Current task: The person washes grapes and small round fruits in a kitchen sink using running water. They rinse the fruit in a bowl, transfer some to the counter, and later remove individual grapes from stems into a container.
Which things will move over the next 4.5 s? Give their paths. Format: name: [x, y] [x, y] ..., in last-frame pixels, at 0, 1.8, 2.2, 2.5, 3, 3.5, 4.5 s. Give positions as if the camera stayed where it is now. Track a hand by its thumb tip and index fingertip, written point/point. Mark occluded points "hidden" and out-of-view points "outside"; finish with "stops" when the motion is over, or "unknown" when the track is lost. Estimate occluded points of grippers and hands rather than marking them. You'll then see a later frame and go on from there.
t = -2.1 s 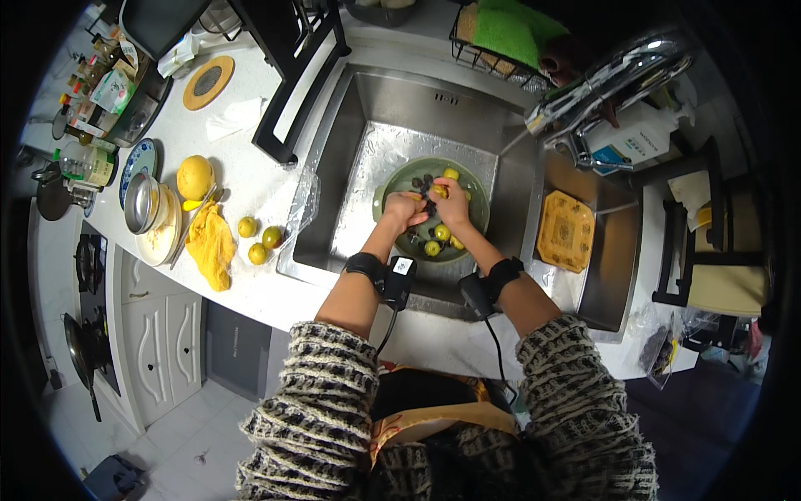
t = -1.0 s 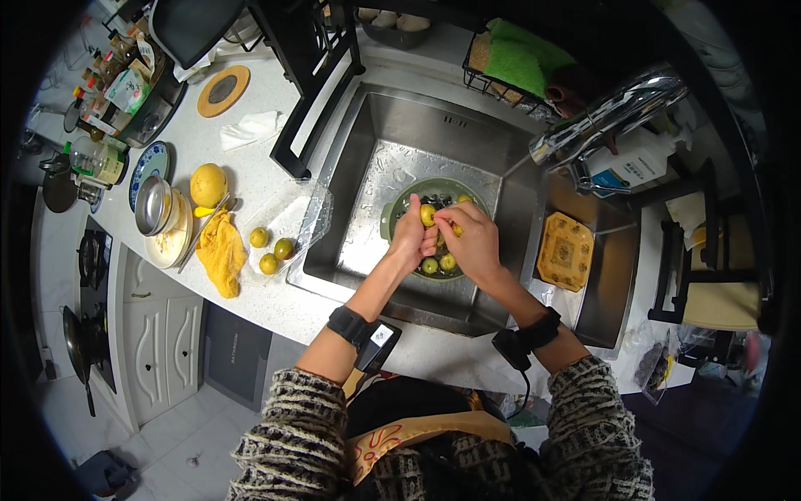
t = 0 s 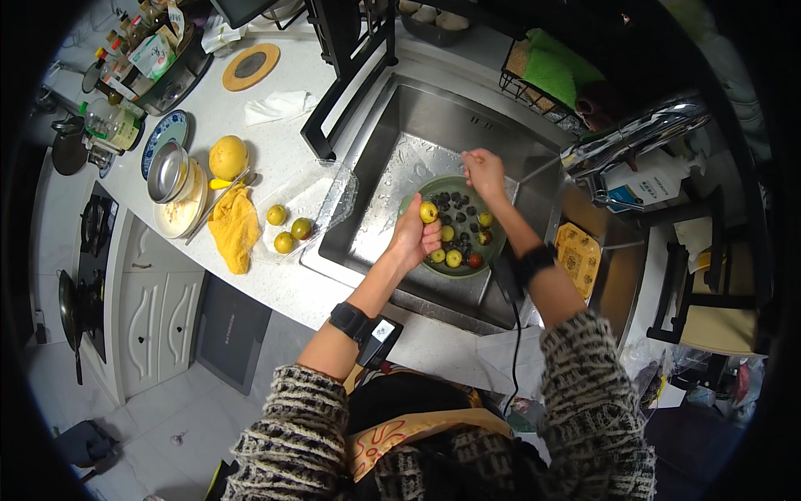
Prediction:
yellow-green jujube: [428, 212] [283, 222] [283, 222] [283, 222] [283, 222] [283, 222] hidden
handful of yellow-green jujubes: hidden hidden hidden hidden [424, 206] [443, 228] [293, 203]
left hand: [418, 194]/[428, 219] [431, 240]/[444, 229] [437, 245]/[435, 235] [433, 223]/[429, 221] [418, 176]/[436, 195] [458, 235]/[446, 229] [304, 218]/[296, 192]
right hand: [467, 165]/[463, 163] [467, 250]/[474, 231] [466, 242]/[466, 231] [470, 227]/[471, 216] [441, 210]/[442, 202] [458, 217]/[470, 220] [333, 190]/[324, 176]

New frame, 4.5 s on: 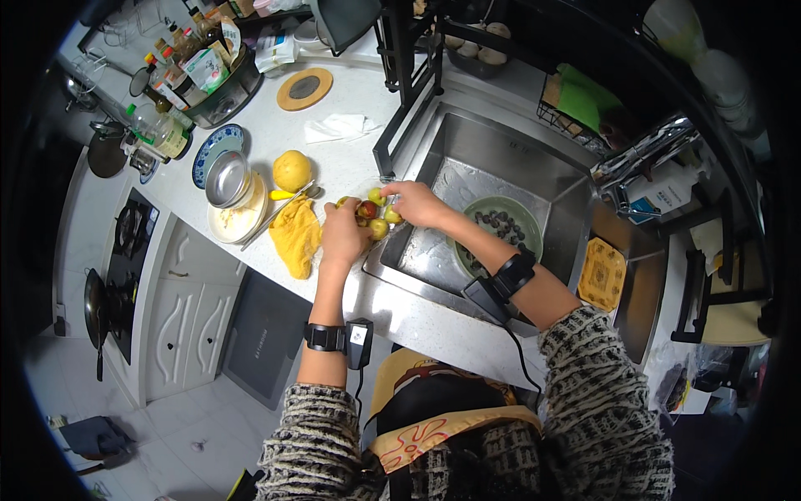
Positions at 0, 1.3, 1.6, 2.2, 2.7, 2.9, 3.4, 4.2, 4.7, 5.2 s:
left hand: [365, 229]/[358, 205] [499, 226]/[487, 205] [572, 351]/[573, 330] unknown
right hand: [393, 204]/[383, 192] [530, 278]/[532, 262] [586, 432]/[581, 420] unknown

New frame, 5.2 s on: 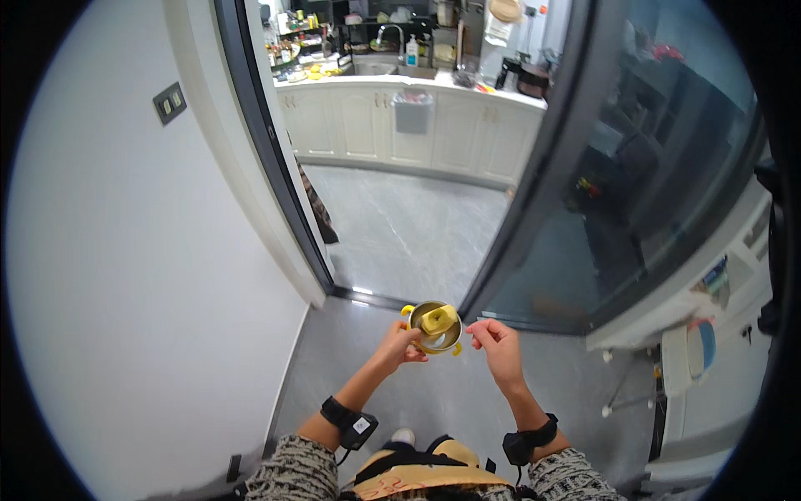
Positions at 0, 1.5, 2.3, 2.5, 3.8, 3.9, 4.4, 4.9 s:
small steel bowl with yellow handles: [434, 326] [392, 74] [424, 84] stops
left hand: [421, 335]/[416, 329] [387, 81]/[387, 83] [395, 78]/[395, 79] [374, 79]/[373, 80] [373, 101]/[374, 104] stops
right hand: [477, 323]/[469, 331] [413, 63]/[410, 64] [405, 69]/[403, 71] [386, 72]/[384, 74] [369, 100]/[371, 104] stops

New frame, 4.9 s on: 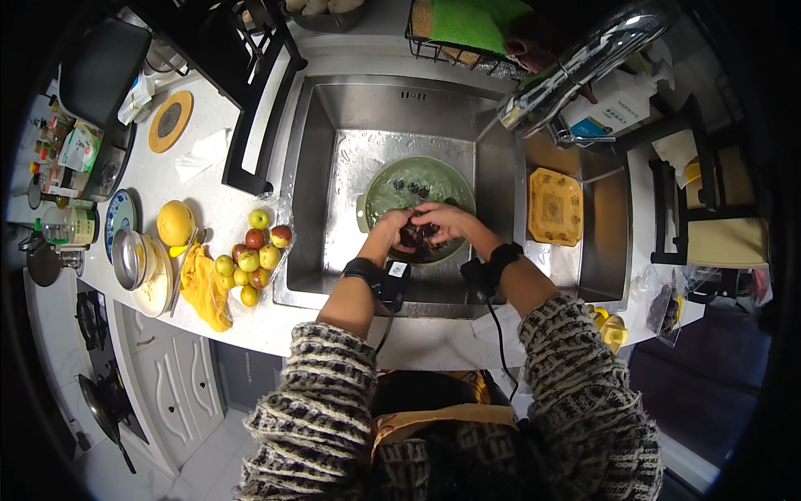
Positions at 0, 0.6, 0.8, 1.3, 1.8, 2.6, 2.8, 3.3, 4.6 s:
handful of dark purple grapes: [417, 234] [421, 240] [431, 236] hidden hidden [268, 232] [261, 238] [258, 247] [251, 241]
left hand: [412, 211]/[416, 218] [405, 211]/[403, 205] [407, 216]/[411, 222] [418, 189]/[420, 185] [410, 177]/[414, 174] [238, 222]/[252, 222] [228, 237]/[247, 240] [242, 264]/[251, 264] [402, 202]/[398, 184]
right hand: [412, 218]/[411, 213] [419, 208]/[410, 196] [418, 209]/[419, 214] [422, 183]/[417, 179] [420, 172]/[415, 166] [265, 209]/[259, 199] [274, 214]/[261, 209] [271, 226]/[248, 230] [416, 189]/[405, 172]

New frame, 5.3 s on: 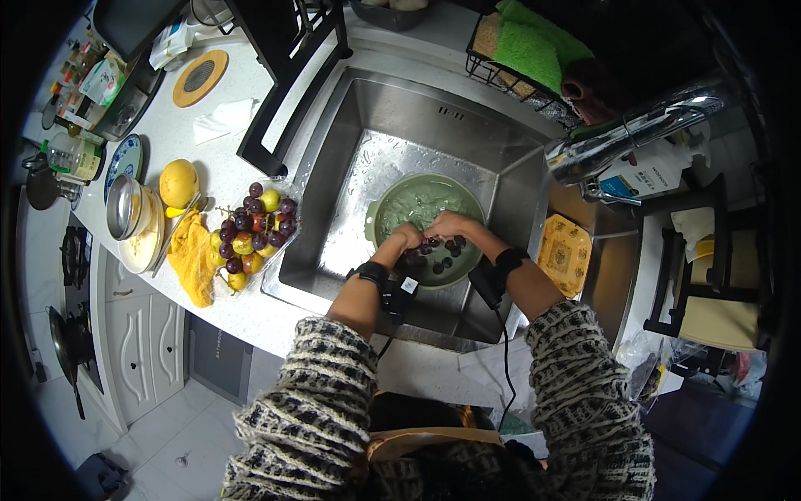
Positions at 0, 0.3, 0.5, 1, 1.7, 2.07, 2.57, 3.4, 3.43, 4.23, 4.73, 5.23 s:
handful of dark purple grapes: [438, 250] [439, 259] [436, 263] [435, 261] [427, 234] [334, 224] [294, 241] [243, 260] [245, 259] [274, 247] stops
left hand: [423, 243]/[414, 239] [431, 266]/[426, 258] [432, 256]/[432, 260] [427, 243]/[436, 252] [421, 193]/[421, 202] [360, 175]/[368, 178] [323, 200]/[333, 197] [241, 275]/[231, 236] [241, 276]/[232, 237] [258, 268]/[250, 255] [251, 199]/[255, 187] [261, 196]/[263, 196]
right hand: [424, 238]/[436, 239] [427, 248]/[440, 254] [431, 254]/[439, 263] [429, 242]/[430, 256] [423, 195]/[420, 202] [360, 172]/[359, 179] [322, 185]/[317, 190] [262, 246]/[260, 234] [263, 249]/[261, 236] [305, 222]/[274, 211] [320, 202]/[288, 184] [319, 197]/[287, 184]

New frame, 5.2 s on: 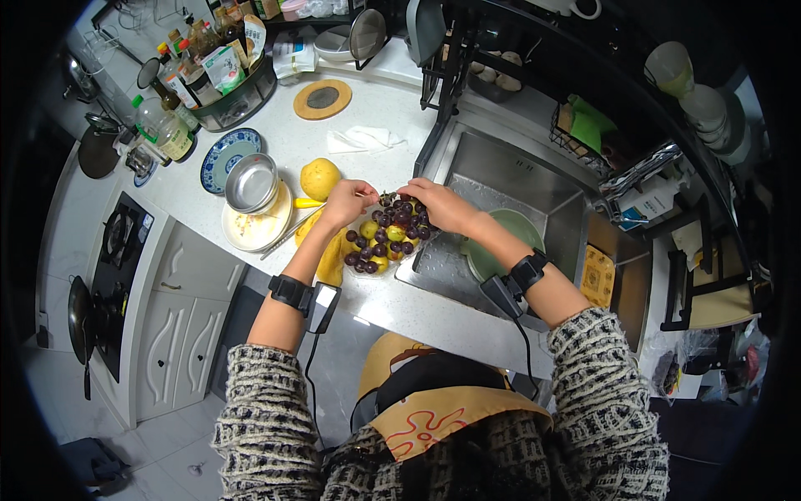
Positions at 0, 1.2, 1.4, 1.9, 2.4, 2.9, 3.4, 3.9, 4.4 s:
small grape stem: [386, 198] [468, 220] [542, 289] [562, 401] hidden hidden hidden hidden hidden
single dark grape: hidden [508, 229] [577, 281] [578, 410] [560, 415] [573, 413] [569, 308] hidden hidden
left hand: [375, 200]/[376, 201] [454, 218]/[454, 219] [532, 282]/[531, 280] [559, 394]/[561, 390] [555, 418]/[561, 411] [363, 298]/[361, 287] [289, 265]/[294, 266] [296, 267]/[304, 262] [315, 288]/[322, 303]
right hand: [429, 208]/[404, 192] [512, 233]/[507, 222] [583, 283]/[577, 275] [580, 411]/[580, 404] [552, 422]/[562, 415] [580, 408]/[571, 408] [563, 316]/[574, 308] [583, 374]/[594, 367] [517, 277]/[520, 283]

